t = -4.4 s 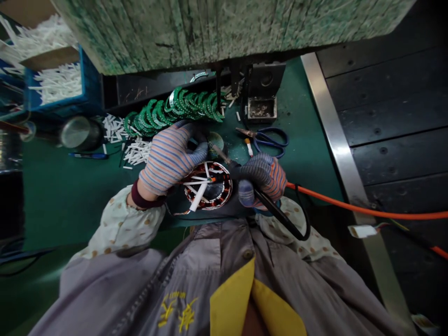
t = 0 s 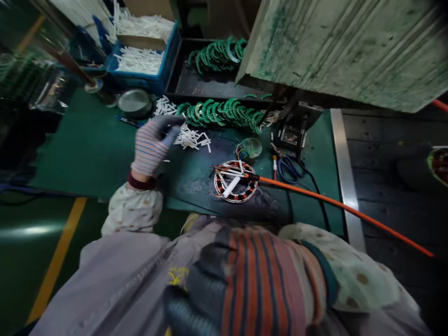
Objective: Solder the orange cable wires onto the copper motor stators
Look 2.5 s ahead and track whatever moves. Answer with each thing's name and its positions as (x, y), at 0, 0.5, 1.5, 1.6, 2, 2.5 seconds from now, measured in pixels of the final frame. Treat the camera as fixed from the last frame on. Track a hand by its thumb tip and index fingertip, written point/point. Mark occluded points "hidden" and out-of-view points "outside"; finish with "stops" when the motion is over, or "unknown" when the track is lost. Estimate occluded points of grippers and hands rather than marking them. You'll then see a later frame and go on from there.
blue marker pen: (130, 121) (130, 121) (130, 121) (130, 121) (213, 175) (185, 162)
left hand: (180, 127)/(183, 122) (159, 140)/(164, 133) (168, 120)/(168, 104) (179, 134)/(183, 122) (207, 178)/(213, 172) (182, 168)/(190, 157)
right hand: (189, 316)/(190, 288) (212, 183)/(201, 176) (247, 202)/(239, 195) (248, 200)/(237, 193) (242, 199)/(232, 188) (238, 201)/(232, 189)

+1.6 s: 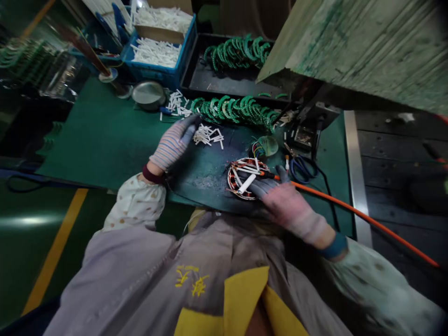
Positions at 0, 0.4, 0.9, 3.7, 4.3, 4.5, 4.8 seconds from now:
copper stator with orange cable: (248, 178) (249, 181) (250, 180) outside hidden hidden hidden
blue marker pen: (170, 113) (220, 172) (194, 157) (191, 155) stops
left hand: (194, 128)/(197, 116) (220, 173)/(224, 168) (194, 163)/(202, 153) (172, 147)/(172, 147) (190, 110)/(190, 101) (205, 102)/(208, 99) (202, 109)/(211, 107)
right hand: (259, 198)/(247, 190) (252, 196)/(242, 185) (247, 198)/(242, 186) outside/(443, 227) (335, 146)/(339, 139) stops

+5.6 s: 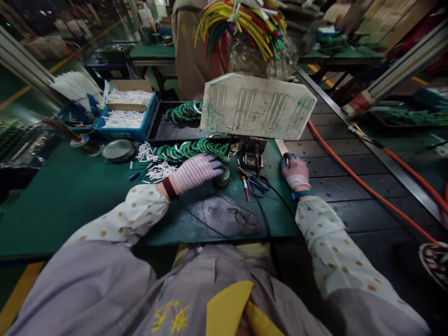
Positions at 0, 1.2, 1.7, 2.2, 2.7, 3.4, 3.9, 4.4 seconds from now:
black soldering iron: (257, 157) hidden hidden (253, 153) (240, 186) (230, 187) (263, 164) hidden
left hand: (217, 170)/(222, 171) (192, 167)/(199, 158) (238, 125)/(230, 131) (222, 157)/(217, 155) (213, 168)/(213, 164) (214, 168)/(214, 169) (201, 186)/(207, 182) (212, 168)/(226, 168)

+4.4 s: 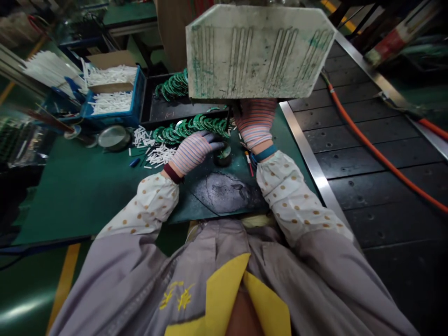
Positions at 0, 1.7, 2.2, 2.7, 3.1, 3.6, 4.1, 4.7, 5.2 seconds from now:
copper stator with orange cable: hidden (321, 94) (338, 149) (225, 188) (226, 191) (225, 192) (226, 191) (222, 186) (223, 185)
short white insulating sleeve: hidden hidden hidden hidden hidden hidden (205, 166) (208, 157) (211, 149)
left hand: (211, 147)/(225, 146) (198, 178)/(211, 171) (245, 185)/(252, 182) (198, 180)/(199, 178) (215, 176)/(214, 173) (223, 171)/(211, 174) (221, 167)/(215, 172) (214, 155)/(215, 154) (217, 145)/(213, 148)
right hand: (228, 106)/(238, 103) (311, 106)/(322, 101) (368, 133)/(330, 136) (241, 182)/(227, 184) (255, 164)/(248, 162) (235, 156)/(244, 169) (251, 182)/(244, 177) (219, 158)/(220, 162) (221, 157)/(223, 163)

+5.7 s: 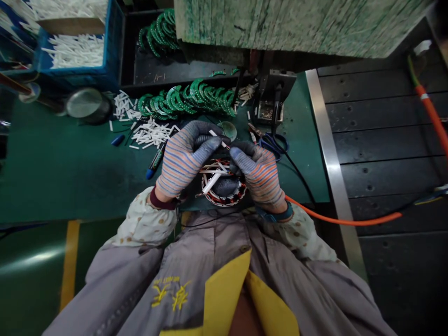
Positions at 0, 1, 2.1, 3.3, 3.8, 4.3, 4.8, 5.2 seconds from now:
black soldering iron: (277, 105) (277, 105) hidden (256, 176) (251, 181) (249, 176) (246, 170) (254, 178)
left hand: (231, 135)/(217, 137) (228, 135)/(224, 128) (238, 154)/(225, 155) (223, 146)/(223, 142) (219, 147)/(217, 143) (227, 145)/(218, 142) (227, 141)/(220, 142) (222, 142)/(217, 141)
right hand: (226, 146)/(224, 154) (246, 151)/(244, 137) unknown

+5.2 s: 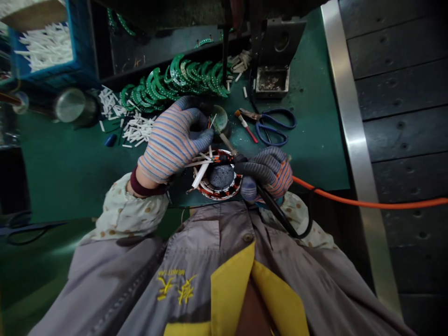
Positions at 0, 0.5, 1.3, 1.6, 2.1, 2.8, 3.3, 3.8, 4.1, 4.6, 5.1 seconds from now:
black soldering iron: (249, 172) (246, 160) (246, 167) (245, 166) (240, 150) (244, 166) (248, 166) (245, 151) (247, 156) (241, 156) (245, 155)
left hand: (210, 132)/(206, 131) (210, 131)/(207, 132) (207, 131)/(206, 130) (208, 130)/(207, 129) (210, 128)/(206, 130) (206, 127)/(207, 125) (206, 126)/(207, 127) (207, 127)/(206, 126) (207, 121)/(205, 120) (201, 123)/(203, 120) (204, 122)/(203, 121)
right hand: (242, 174)/(229, 167) (226, 151)/(222, 139) (241, 177)/(230, 169) (241, 175)/(229, 165) (224, 131)/(216, 118) (231, 180)/(226, 167) (232, 177)/(231, 165) (232, 138)/(224, 127) (232, 139)/(227, 132) (238, 162)/(226, 157) (239, 161)/(231, 157)

